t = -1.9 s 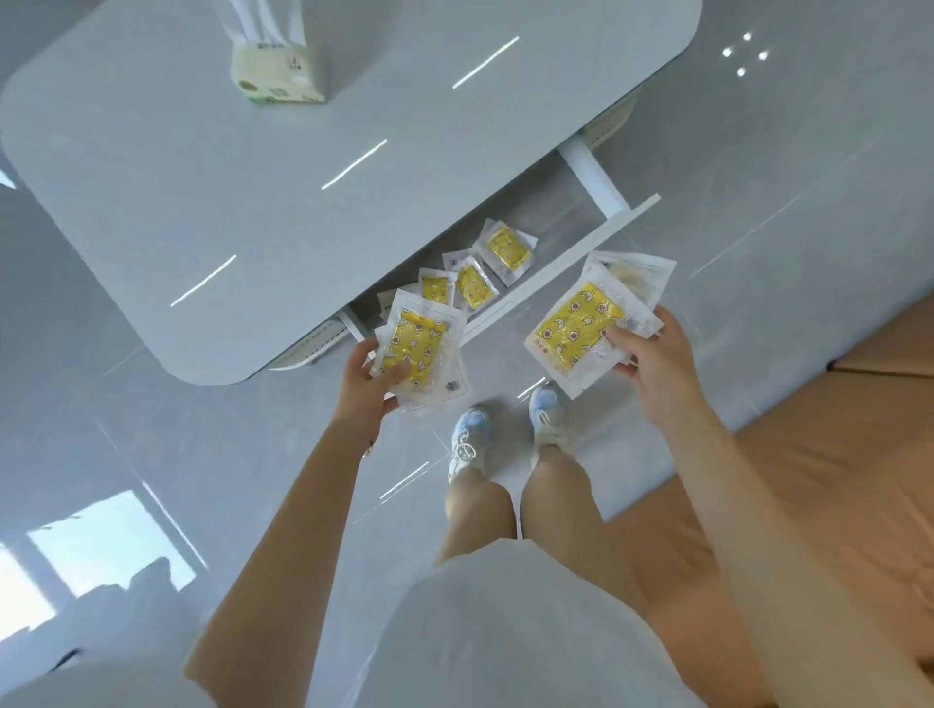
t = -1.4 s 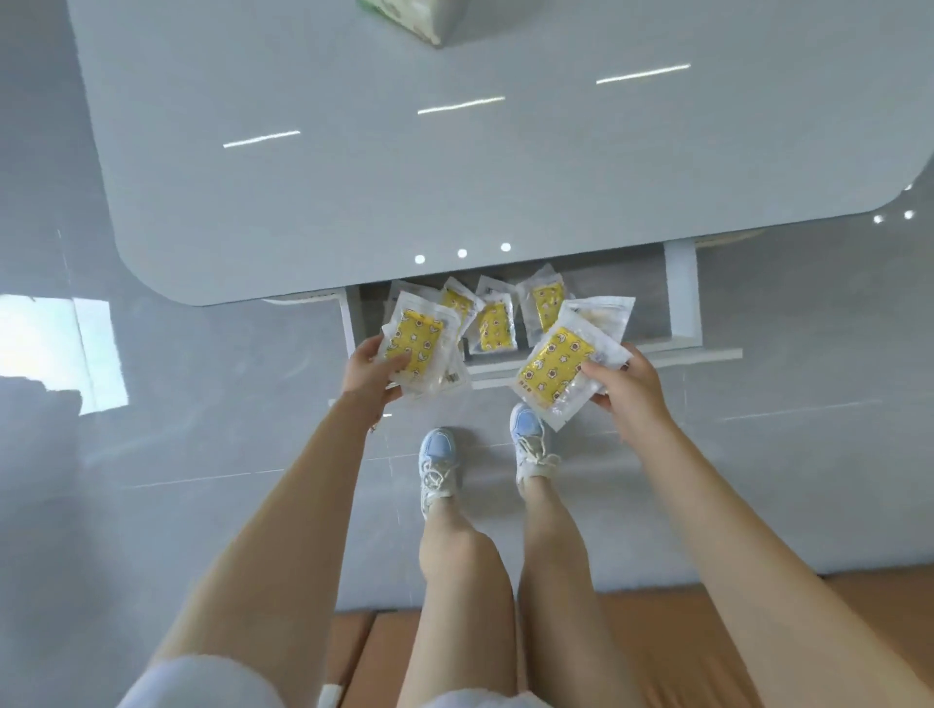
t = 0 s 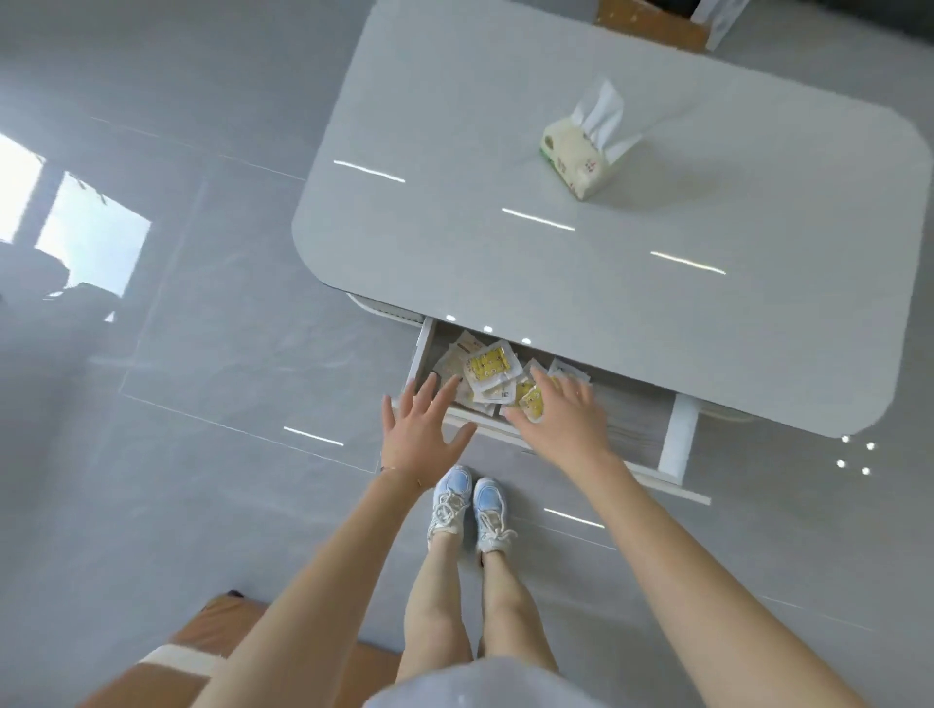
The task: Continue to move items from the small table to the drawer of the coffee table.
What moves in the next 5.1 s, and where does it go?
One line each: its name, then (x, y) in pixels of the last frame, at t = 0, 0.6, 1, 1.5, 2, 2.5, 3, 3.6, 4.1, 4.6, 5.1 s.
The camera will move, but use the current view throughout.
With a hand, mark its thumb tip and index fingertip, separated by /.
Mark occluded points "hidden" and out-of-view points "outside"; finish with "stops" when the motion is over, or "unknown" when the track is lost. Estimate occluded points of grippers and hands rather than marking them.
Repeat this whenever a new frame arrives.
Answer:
left hand: (473, 418)/(457, 370) (127, 534)/(67, 489) outside outside outside outside outside outside outside outside outside
right hand: (508, 402)/(536, 364) (175, 501)/(191, 409) outside outside outside outside outside outside outside outside outside

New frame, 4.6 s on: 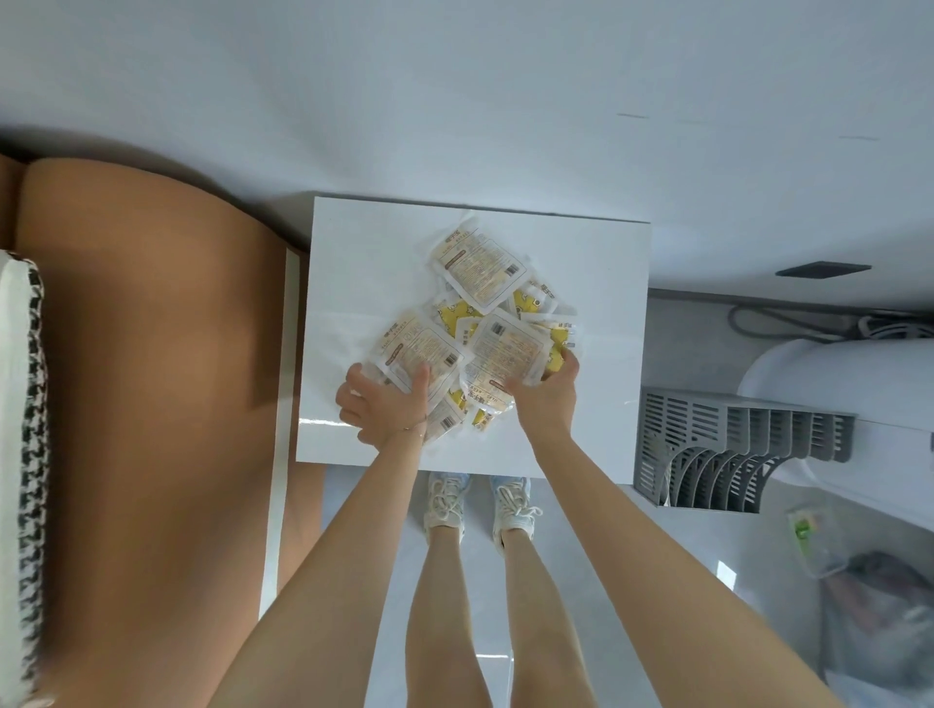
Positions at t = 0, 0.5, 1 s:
bunch of clear beige-backed snack packets: (417, 350) (409, 378) (390, 397)
bunch of clear beige-backed snack packets: (505, 359) (526, 358) (518, 375)
left hand: (424, 363)/(360, 370) (412, 386)/(369, 407) (387, 407)/(368, 409)
right hand: (506, 378)/(558, 348) (546, 375)/(546, 372) (517, 388)/(535, 372)

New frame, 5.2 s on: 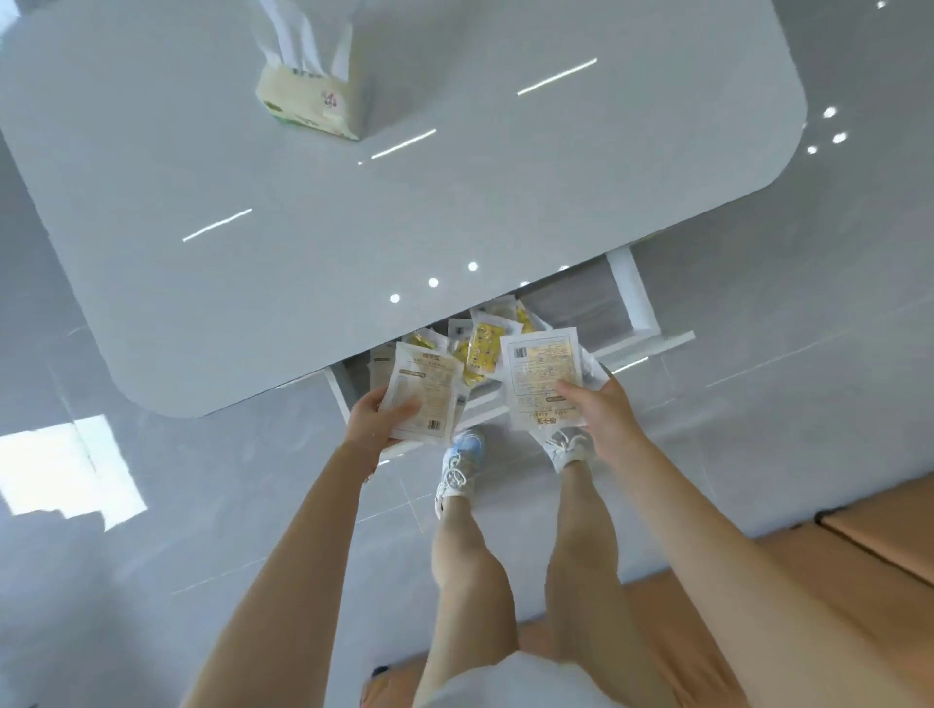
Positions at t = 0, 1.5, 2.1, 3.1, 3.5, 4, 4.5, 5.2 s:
bunch of clear beige-backed snack packets: (544, 378) (529, 336) (529, 336) hidden hidden hidden hidden hidden
left hand: (420, 405)/(411, 392) (466, 427)/(421, 402) (313, 678)/(242, 676) outside outside outside outside outside
right hand: (550, 388)/(557, 369) (501, 416)/(511, 358) (353, 641)/(320, 550) outside outside outside outside outside

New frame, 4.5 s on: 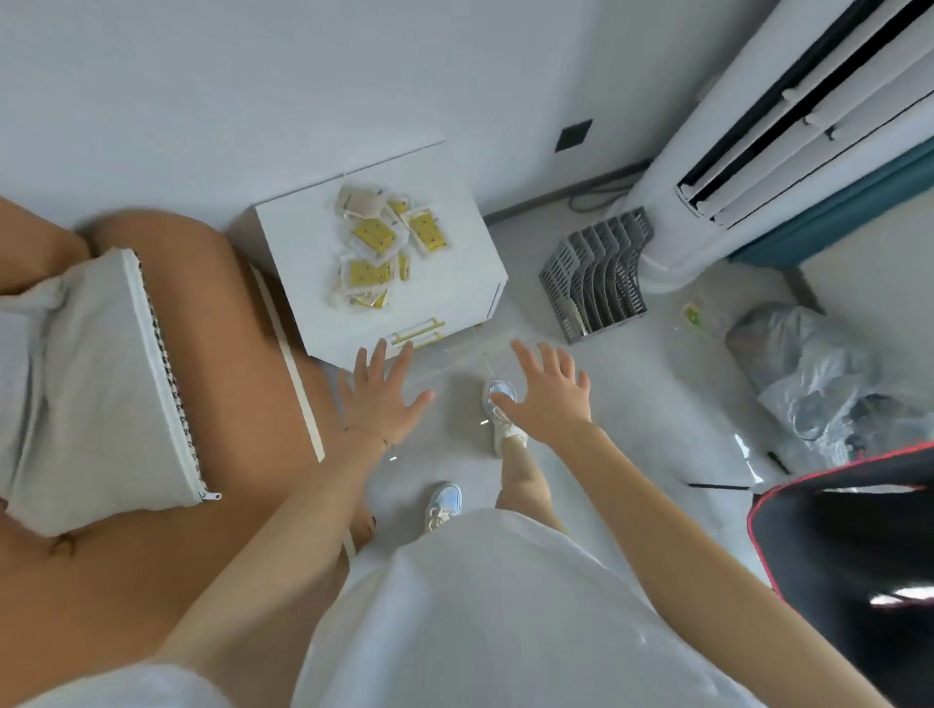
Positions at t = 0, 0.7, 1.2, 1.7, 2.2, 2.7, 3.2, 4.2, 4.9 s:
bunch of yellow snack packets: (375, 235) (375, 235) (375, 235) (375, 235) (374, 241) (363, 265) (361, 265) (349, 262) (268, 441)
bunch of yellow snack packets: (426, 231) (426, 231) (426, 231) (426, 229) (383, 190) (366, 190) (415, 242) (412, 242) (305, 368)
left hand: (429, 387)/(407, 340) (374, 274)/(343, 253) (374, 270)/(339, 249) (358, 227)/(336, 232) (369, 251)/(341, 246) (362, 278)/(332, 281) (361, 281)/(343, 286) (348, 283)/(339, 271) (286, 456)/(264, 467)
right hand: (495, 389)/(518, 337) (444, 250)/(458, 218) (425, 234)/(441, 204) (424, 237)/(429, 217) (380, 186)/(379, 185) (371, 188)/(374, 188) (412, 237)/(412, 230) (405, 238)/(406, 234) (297, 372)/(281, 355)

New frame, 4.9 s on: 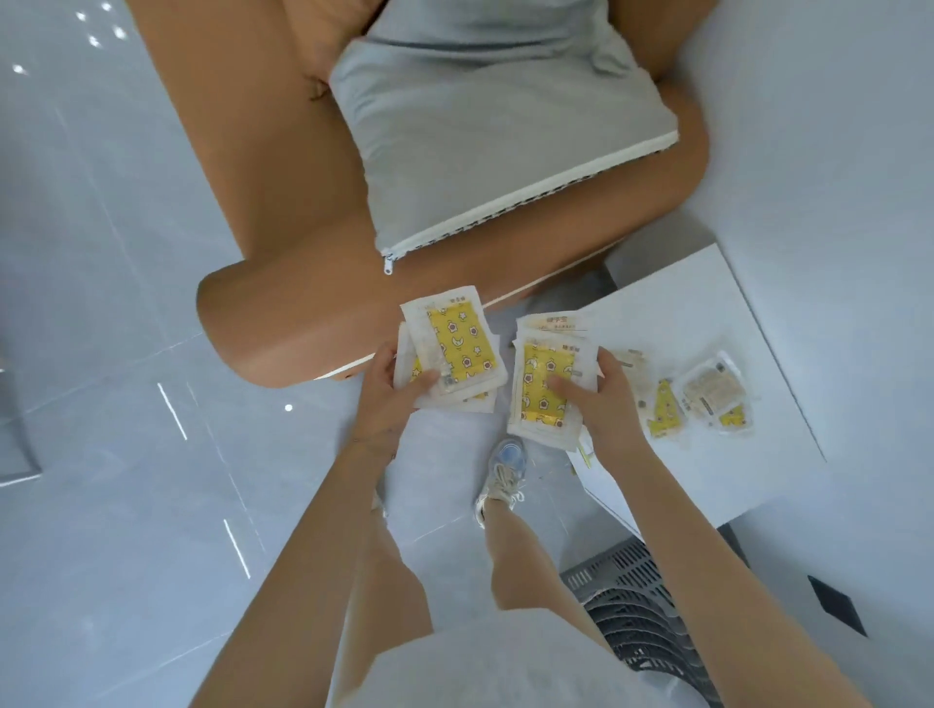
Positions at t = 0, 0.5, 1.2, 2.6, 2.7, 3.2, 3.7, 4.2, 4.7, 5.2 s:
bunch of yellow snack packets: (455, 346) (93, 402) outside outside outside outside outside stops
bunch of yellow snack packets: (549, 381) (174, 373) outside outside outside outside outside outside stops
left hand: (440, 375)/(426, 349) (24, 449)/(18, 427) outside outside outside outside outside outside outside outside
right hand: (547, 379)/(563, 349) (157, 385)/(182, 342) outside outside outside outside outside outside outside outside

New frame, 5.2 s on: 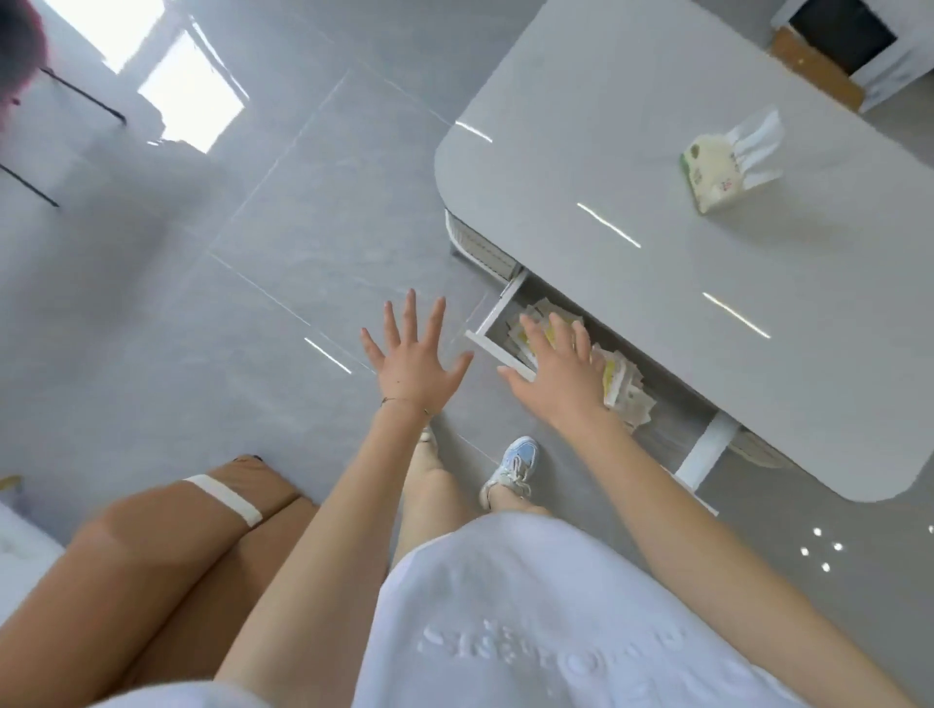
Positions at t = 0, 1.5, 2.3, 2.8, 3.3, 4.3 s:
left hand: (470, 348)/(440, 294) outside outside outside outside outside
right hand: (506, 363)/(529, 313) outside outside outside outside outside

